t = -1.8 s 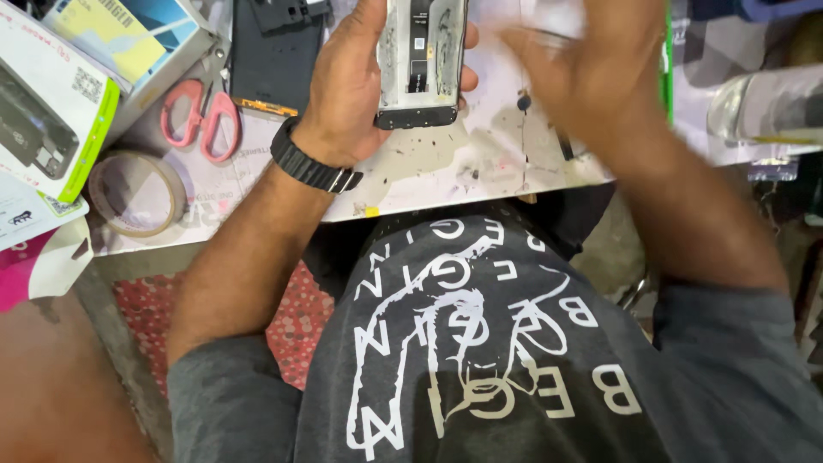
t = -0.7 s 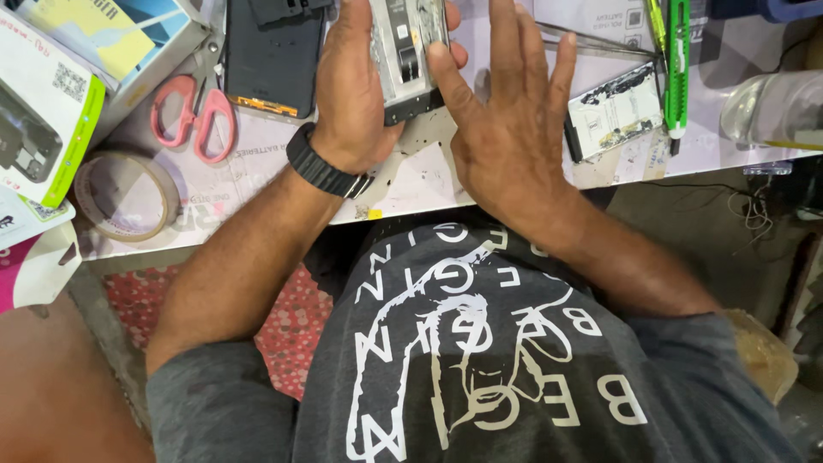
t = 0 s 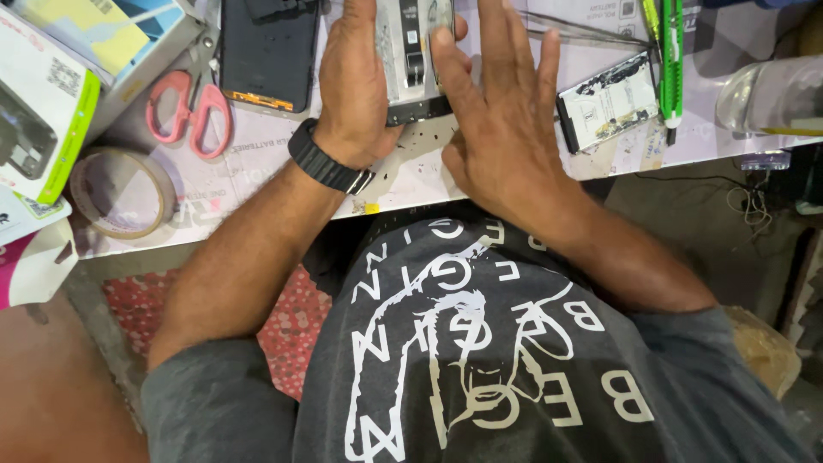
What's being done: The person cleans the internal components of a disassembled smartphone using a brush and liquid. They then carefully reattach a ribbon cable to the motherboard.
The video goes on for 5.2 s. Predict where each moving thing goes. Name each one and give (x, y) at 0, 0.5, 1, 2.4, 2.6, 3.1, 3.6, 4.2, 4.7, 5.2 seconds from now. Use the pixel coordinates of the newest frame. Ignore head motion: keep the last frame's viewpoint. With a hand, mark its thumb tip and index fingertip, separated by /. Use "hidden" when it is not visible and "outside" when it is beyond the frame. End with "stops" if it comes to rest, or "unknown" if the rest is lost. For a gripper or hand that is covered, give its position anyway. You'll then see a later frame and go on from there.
opened smartphone with exposed motherboard: (413, 39) (415, 38) (419, 47) (417, 55) (426, 57) (428, 60) (429, 60) (423, 56) (429, 41) (432, 46)
left hand: outside/(426, 5) outside/(421, 20) outside/(441, 14) outside/(440, 24) outside/(455, 23) (358, 8)/(457, 28) (372, 1)/(456, 28) outside/(453, 29) outside/(456, 31) (366, 5)/(459, 20)
right hand: (460, 141)/(441, 38) (457, 108)/outside (485, 128)/(447, 71) (494, 123)/(498, 116) (513, 148)/(530, 163) (513, 178)/(511, 177) (463, 145)/(464, 92) (452, 132)/(461, 27) (447, 135)/(453, 38) (445, 139)/(447, 57)

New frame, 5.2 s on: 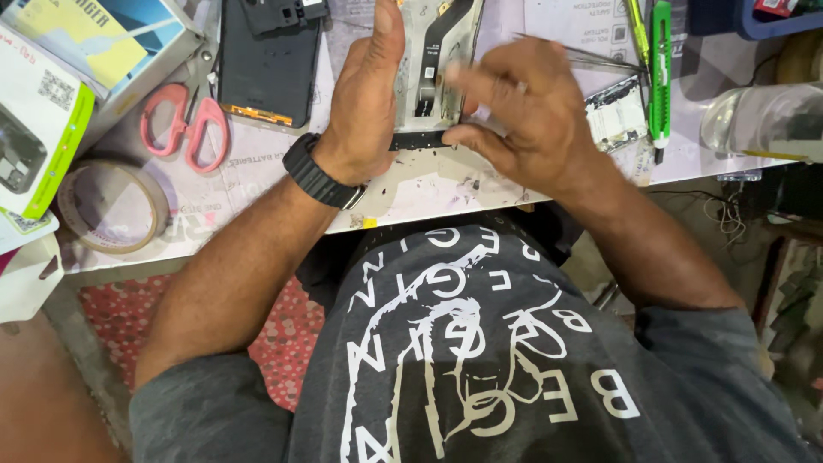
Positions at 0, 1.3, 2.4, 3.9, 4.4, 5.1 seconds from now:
left hand: (372, 17)/(461, 32) (388, 15)/(458, 62) (382, 9)/(436, 41) (394, 18)/(439, 9) (399, 15)/(444, 24) (384, 9)/(435, 22)
right hand: (446, 148)/(451, 69) (448, 160)/(449, 70) (450, 152)/(468, 60) (452, 102)/(468, 93) (441, 116)/(479, 59) (448, 86)/(475, 62)

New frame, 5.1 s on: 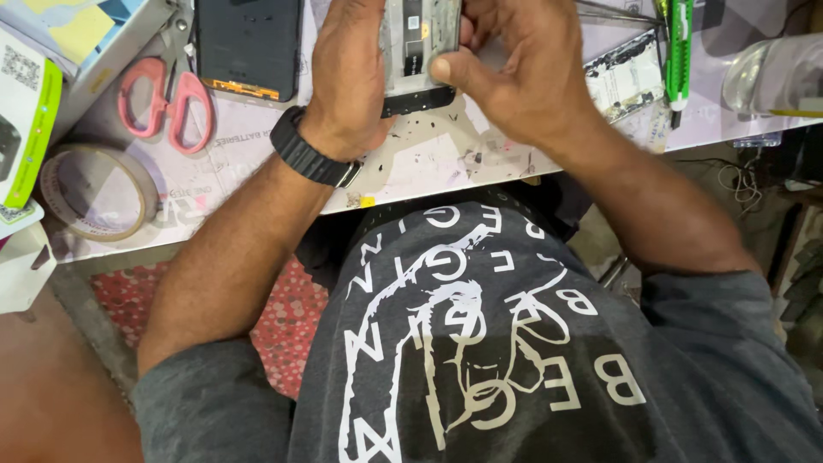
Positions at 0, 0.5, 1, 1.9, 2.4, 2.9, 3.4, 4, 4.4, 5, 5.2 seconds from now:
opened smartphone with exposed motherboard: (419, 36) (420, 27) (411, 14) (409, 12) (400, 9) (401, 2) (381, 25) (447, 46) stops
left hand: outside outside outside outside outside (409, 30)/outside (379, 23)/(351, 10) (407, 44)/outside (450, 136)/(495, 112) (391, 106)/(379, 127) (412, 124)/(374, 125)
right hand: (434, 61)/(463, 32) outside/(442, 14) (432, 13)/outside (424, 3)/outside (434, 30)/outside outside/(542, 14) (592, 54)/(544, 129) (547, 141)/(517, 151) (591, 126)/(469, 120) (531, 161)/(534, 162) (609, 94)/(613, 94)

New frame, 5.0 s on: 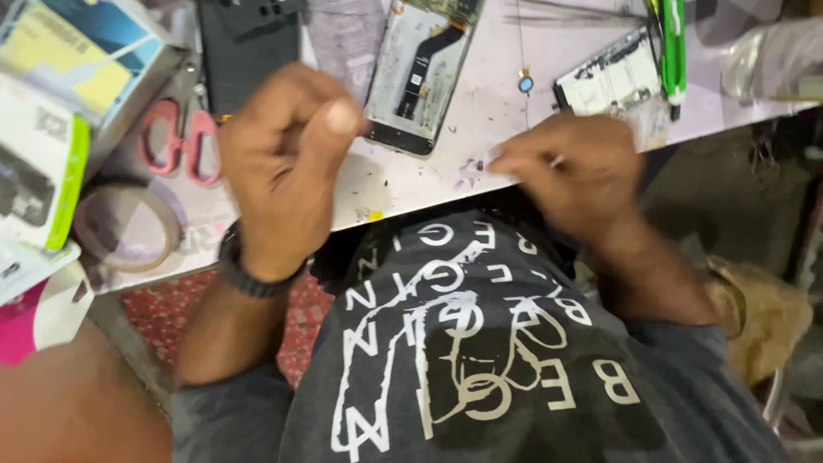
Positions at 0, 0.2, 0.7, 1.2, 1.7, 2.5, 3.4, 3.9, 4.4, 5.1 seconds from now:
clear spray bottle with white nozzle: (779, 62) (779, 62) (779, 62) (779, 62) (779, 62) outside (581, 190) (533, 186) (491, 135) (497, 138)
left hand: (353, 115)/(348, 135) (381, 131)/(345, 134) (395, 150)/(353, 116) (378, 144)/(336, 92) (364, 119)/(322, 69) (362, 97)/(329, 72) (370, 99)/(333, 71) (470, 178)/(432, 64) (493, 201)/(436, 135) (480, 194)/(419, 147)
right hand: (506, 158)/(509, 160) (577, 89)/(580, 90) (583, 66)/(587, 51) (522, 131)/(528, 126) (536, 129)/(542, 118) (748, 65)/outside (668, 162)/outside (599, 200)/(578, 56) (490, 169)/outside (497, 185)/outside

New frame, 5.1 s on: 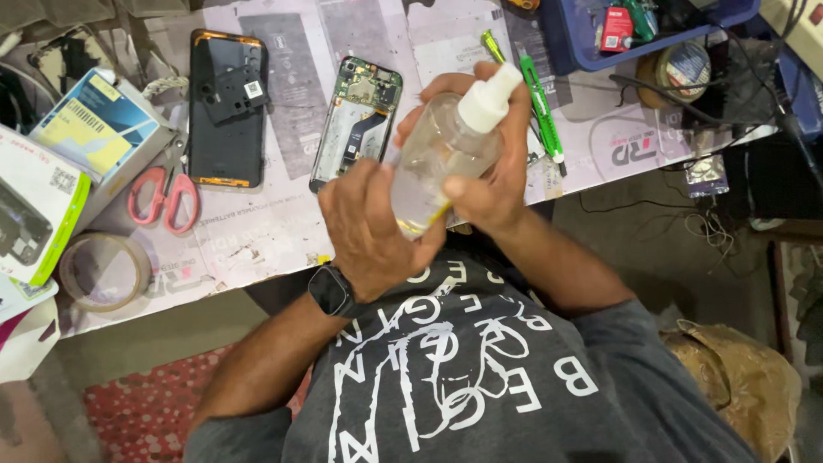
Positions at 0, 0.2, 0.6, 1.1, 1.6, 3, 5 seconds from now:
opened smartphone with exposed motherboard: (356, 125) (356, 125) (356, 125) (354, 129) (370, 143) (346, 142) (359, 127)
clear spray bottle with white nozzle: (445, 157) (475, 170) (481, 182) (480, 176) (491, 193) (449, 121) hidden
left hand: (441, 208)/(390, 163) (414, 208)/(383, 158) (387, 149)/(332, 105) (383, 146)/(332, 106) (367, 139)/(375, 123) (340, 123)/(403, 113) (322, 105)/(378, 104)
right hand: (447, 185)/(481, 70) (527, 158)/(469, 65) (545, 139)/(452, 79) (534, 117)/(461, 84) (547, 160)/(467, 88) (435, 145)/(410, 57) unknown

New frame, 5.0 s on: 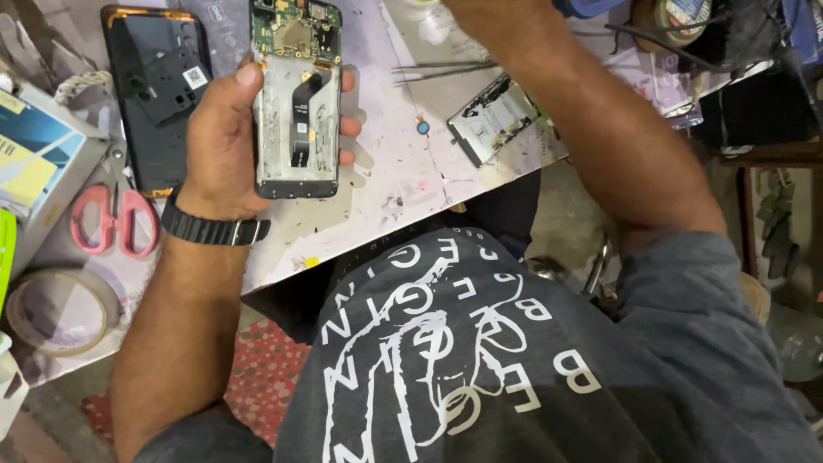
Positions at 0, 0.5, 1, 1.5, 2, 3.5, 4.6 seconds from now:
opened smartphone with exposed motherboard: (297, 96) (289, 85) (267, 94) (295, 102) (317, 120) (326, 120) (317, 114)
blue toothbrush: hidden hidden hidden hidden (555, 8) (373, 61) (362, 86)
left hand: (248, 66)/(323, 54) (230, 58)/(304, 40) (216, 58)/(295, 44) (255, 79)/(328, 51) (315, 136)/(353, 63) (327, 110)/(361, 64) (330, 140)/(352, 65)

